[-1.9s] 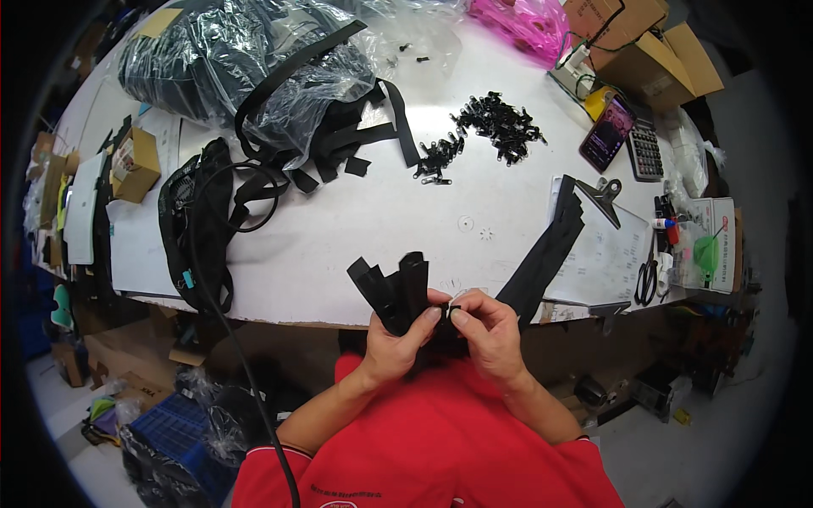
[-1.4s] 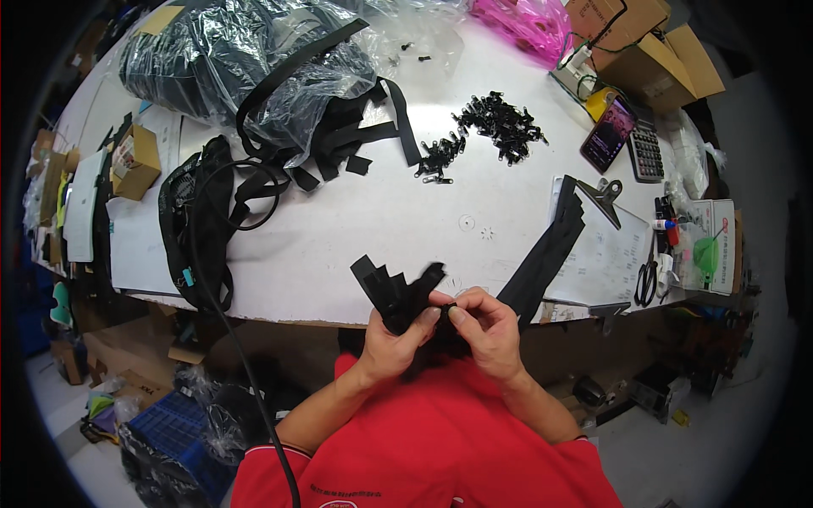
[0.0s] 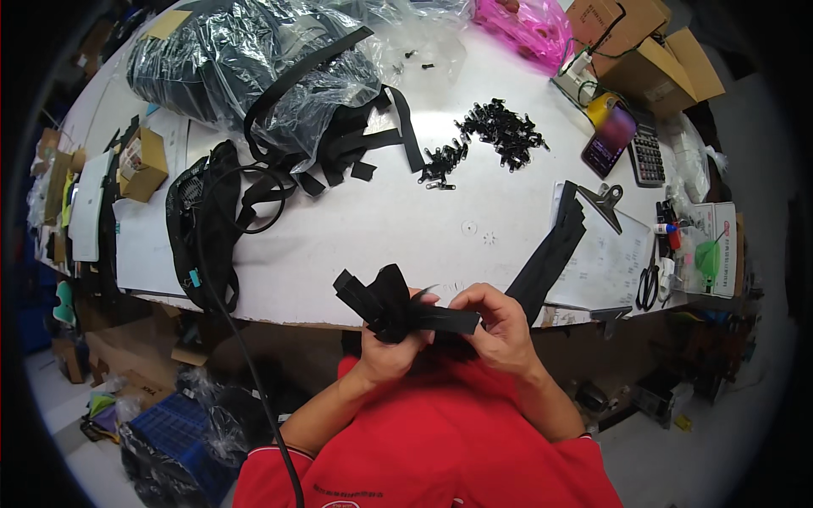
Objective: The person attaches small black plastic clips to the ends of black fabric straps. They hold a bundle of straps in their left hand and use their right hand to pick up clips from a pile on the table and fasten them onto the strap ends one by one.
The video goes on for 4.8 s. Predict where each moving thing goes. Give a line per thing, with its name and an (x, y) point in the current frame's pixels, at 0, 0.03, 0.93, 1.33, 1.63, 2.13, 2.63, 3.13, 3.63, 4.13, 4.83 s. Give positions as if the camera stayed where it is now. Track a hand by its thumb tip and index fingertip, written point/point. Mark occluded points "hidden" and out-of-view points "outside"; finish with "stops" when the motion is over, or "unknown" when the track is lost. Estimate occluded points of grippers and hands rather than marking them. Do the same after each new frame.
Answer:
bundle of black straps: (384, 305) (385, 305) (405, 286) (405, 289) (416, 282) (383, 274) (399, 288) (408, 322) (364, 297) (394, 288) (400, 301)
black fabric strap: hidden hidden hidden hidden hidden (481, 298) (447, 329) (448, 345) (421, 320) (438, 330) (441, 336)
small black clip: (441, 187) (441, 187) (441, 187) (441, 187) (441, 187) (441, 187) (441, 187) (441, 187) (443, 193) (456, 294) (449, 309)
left hand: (427, 322)/(432, 311) (427, 321)/(432, 311) (436, 312)/(442, 310) (436, 306)/(437, 309) (433, 298)/(449, 287) (419, 287)/(432, 281) (445, 315)/(441, 296) (420, 313)/(423, 302) (407, 301)/(405, 292) (439, 311)/(437, 299) (442, 314)/(436, 298)
right hand: (460, 319)/(455, 309) (459, 318)/(454, 309) (448, 317)/(452, 312) (438, 336)/(445, 329) (525, 284)/(532, 282) (477, 287)/(465, 291) (458, 306)/(454, 284) (440, 302)/(441, 292) (452, 202)/(453, 196) (461, 301)/(459, 281) (460, 318)/(461, 283)

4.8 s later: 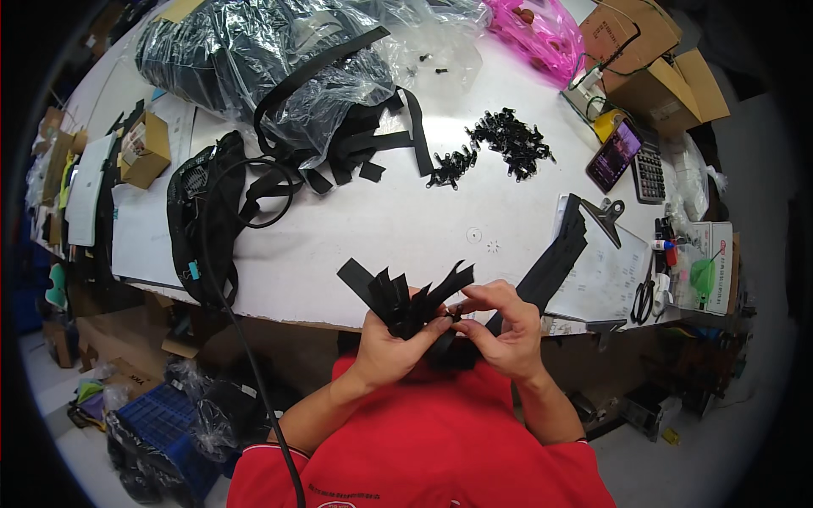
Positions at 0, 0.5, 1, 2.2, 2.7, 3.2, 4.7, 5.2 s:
bundle of black straps: (404, 305) (387, 299) (393, 300) (388, 312) (404, 279) (411, 302) (379, 293) (370, 298)
black fabric strap: hidden hidden hidden hidden (500, 295) (460, 313) (416, 322) (410, 326)
small black clip: (455, 315) (436, 313) (446, 316) hidden hidden hidden hidden hidden
left hand: (445, 320)/(440, 304) (430, 312)/(434, 298) (432, 313)/(443, 301) (420, 325)/(426, 309) (424, 296)/(439, 284) (432, 311)/(453, 304) (416, 295)/(408, 288) (411, 302)/(412, 292)
right hand: (462, 324)/(465, 290) (447, 325)/(450, 317) (450, 324)/(448, 323) (443, 319)/(448, 311) (502, 306)/(507, 299) (480, 284)/(480, 272) (441, 252)/(441, 238) (486, 210)/(477, 201)

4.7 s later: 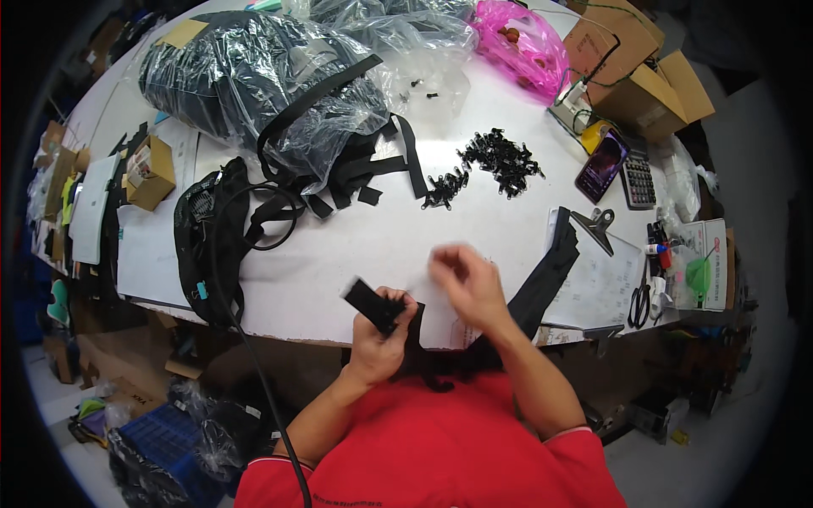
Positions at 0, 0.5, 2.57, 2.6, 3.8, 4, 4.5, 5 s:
bundle of black straps: (380, 310) (372, 315) (396, 319) (395, 317) (390, 328) (394, 329) (388, 345) (377, 331)
black fabric strap: (417, 337) (411, 340) (434, 352) (433, 352) (435, 357) (436, 359) (433, 360) (430, 356)
small black clip: hidden (472, 233) (446, 322) (444, 323) hidden hidden (431, 326) (438, 328)
left hand: (416, 311)/(407, 305) (410, 318)/(411, 308) (435, 327)/(437, 315) (433, 326)/(436, 315) (424, 334)/(430, 317) (421, 339)/(426, 318) (420, 337)/(424, 324) (414, 336)/(418, 327)
right hand: (438, 269)/(438, 257) (479, 227)/(470, 220) (457, 329)/(460, 323) (455, 332)/(459, 326) (436, 333)/(442, 331) (434, 335)/(441, 334) (435, 337)/(435, 333) (438, 331)/(445, 322)

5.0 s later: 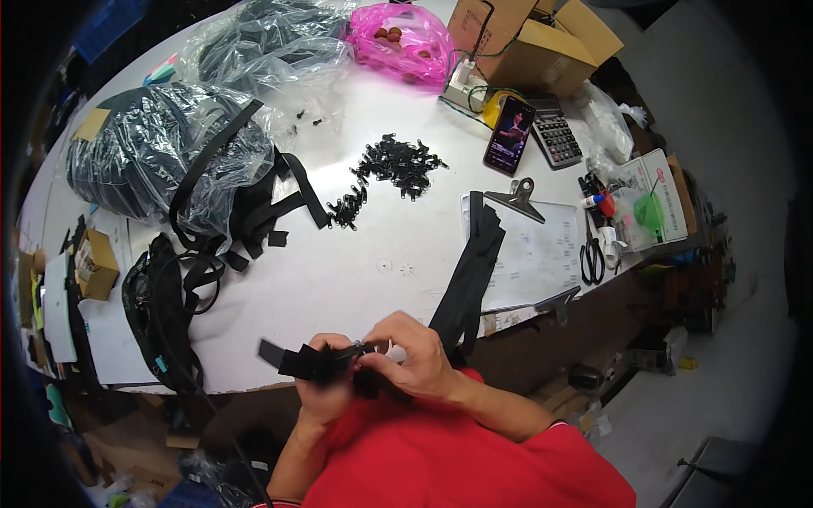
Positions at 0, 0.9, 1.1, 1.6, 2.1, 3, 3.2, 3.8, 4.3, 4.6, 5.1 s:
bundle of black straps: (314, 364) (358, 336) (324, 325) (326, 337) (350, 365) (328, 333) (327, 337) stops
black fabric strap: hidden (390, 344) (374, 347) (369, 345) (388, 375) (374, 340) (375, 340) (372, 337) (367, 336) stops
left hand: (351, 360)/(350, 351) (377, 341)/(386, 328) (353, 333)/(365, 319) (368, 347)/(367, 328) (345, 346)/(342, 335) (374, 344)/(367, 329) (377, 346)/(367, 330) (376, 345)/(370, 336) (373, 344)/(368, 336) (374, 343)/(369, 336) (363, 340)/(363, 325)
right hand: (367, 351)/(372, 340) (400, 323)/(397, 305) (397, 333)/(387, 334) (391, 330)/(383, 311) (355, 330)/(351, 323) (395, 321)/(391, 309) (397, 331)/(393, 317) (393, 330)/(390, 318) (393, 325)/(389, 317) (392, 332)/(388, 324) (380, 339)/(379, 332)

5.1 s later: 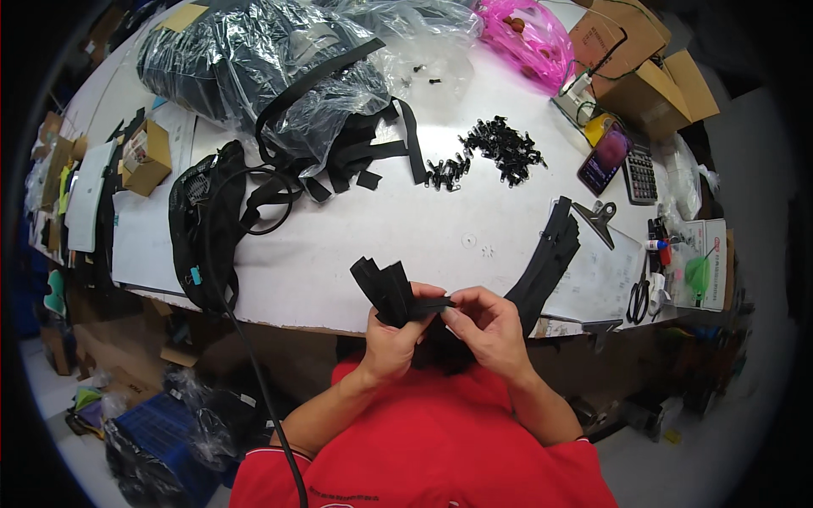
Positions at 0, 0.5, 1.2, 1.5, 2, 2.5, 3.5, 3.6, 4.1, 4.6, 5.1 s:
bundle of black straps: (389, 293) (387, 293) (384, 305) (390, 317) (391, 328) (391, 287) (359, 300) (360, 301) (362, 289) (381, 308) (382, 309)
black fabric strap: (434, 310) (434, 323) (433, 323) (436, 327) (436, 333) (431, 323) (407, 337) (409, 339) (431, 313) (440, 328) (440, 330)
small black clip: (448, 302) (441, 307) (440, 308) (439, 310) (434, 312) hidden hidden hidden (431, 304) (436, 308) (436, 310)
left hand: (432, 307)/(436, 292) (429, 310)/(436, 294) (422, 321)/(433, 299) (421, 324)/(432, 301) (417, 319)/(422, 307) (422, 303)/(423, 296) (396, 301)/(391, 280) (402, 311)/(401, 292) (406, 307)/(408, 275) (424, 314)/(428, 301) (427, 314)/(431, 302)
right hand: (449, 311)/(448, 304) (448, 315)/(445, 316) (442, 319)/(443, 312) (437, 319)/(444, 317) (439, 318)/(446, 309) (430, 330)/(435, 322) (417, 345)/(420, 323) (419, 348)/(418, 326) (432, 320)/(435, 308) (437, 320)/(439, 310) (440, 318)/(441, 311)

